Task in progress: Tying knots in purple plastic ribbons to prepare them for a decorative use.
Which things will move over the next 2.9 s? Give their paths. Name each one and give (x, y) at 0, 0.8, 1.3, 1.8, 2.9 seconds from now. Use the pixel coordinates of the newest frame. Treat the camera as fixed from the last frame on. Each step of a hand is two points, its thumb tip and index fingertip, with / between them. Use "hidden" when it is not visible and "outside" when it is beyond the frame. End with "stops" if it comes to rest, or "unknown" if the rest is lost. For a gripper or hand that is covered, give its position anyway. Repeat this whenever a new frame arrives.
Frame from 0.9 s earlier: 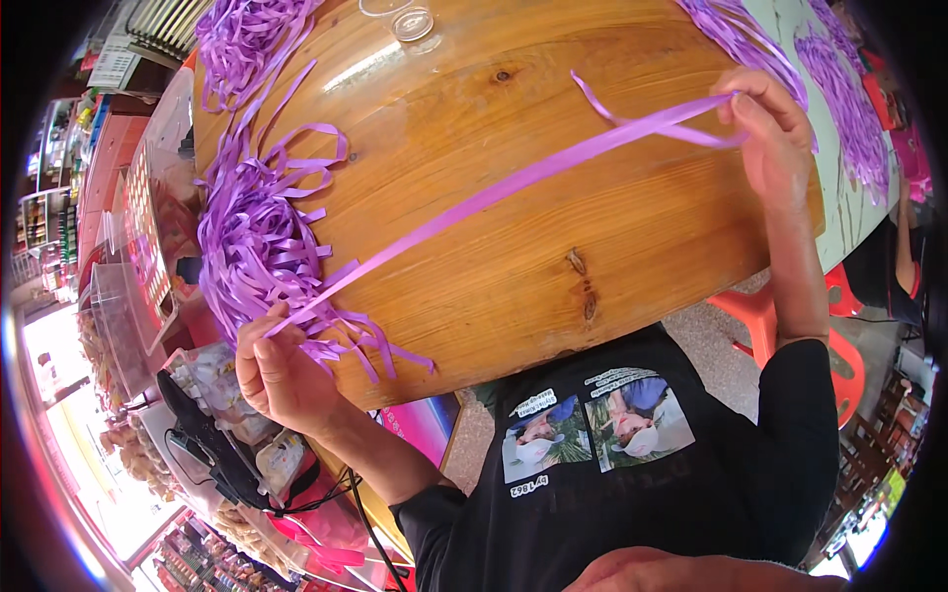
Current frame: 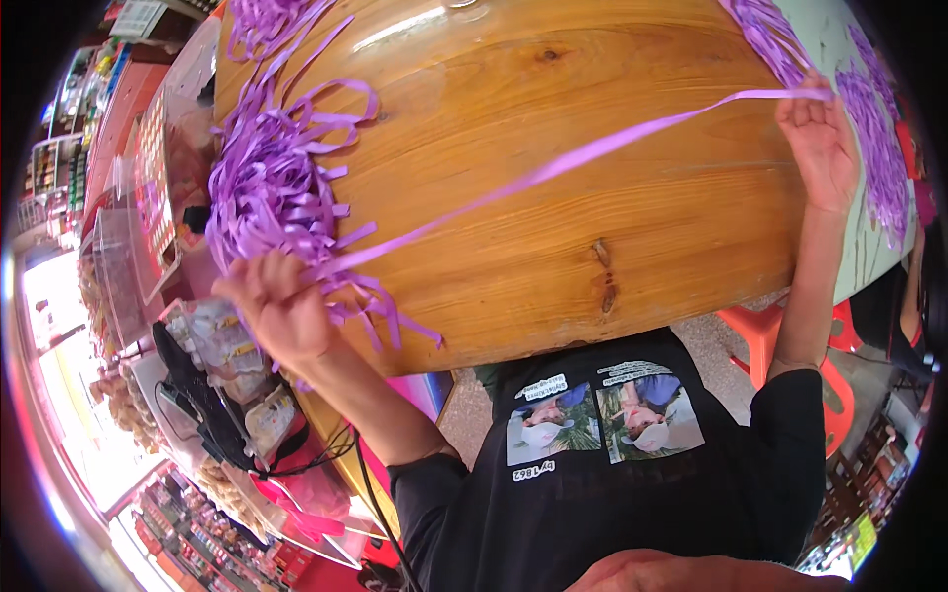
purple plastic ribbon: (563, 163) (539, 180) (544, 173) (561, 151) (550, 178)
left hand: (213, 286)/(226, 274) (471, 228)/(505, 219) (532, 228)/(543, 226) (540, 241)/(548, 238) (576, 265)/(568, 239)
right hand: (837, 110)/(824, 82) (631, 155)/(585, 118) (596, 196)/(574, 140) (584, 251)/(566, 220) (586, 260)/(579, 233)

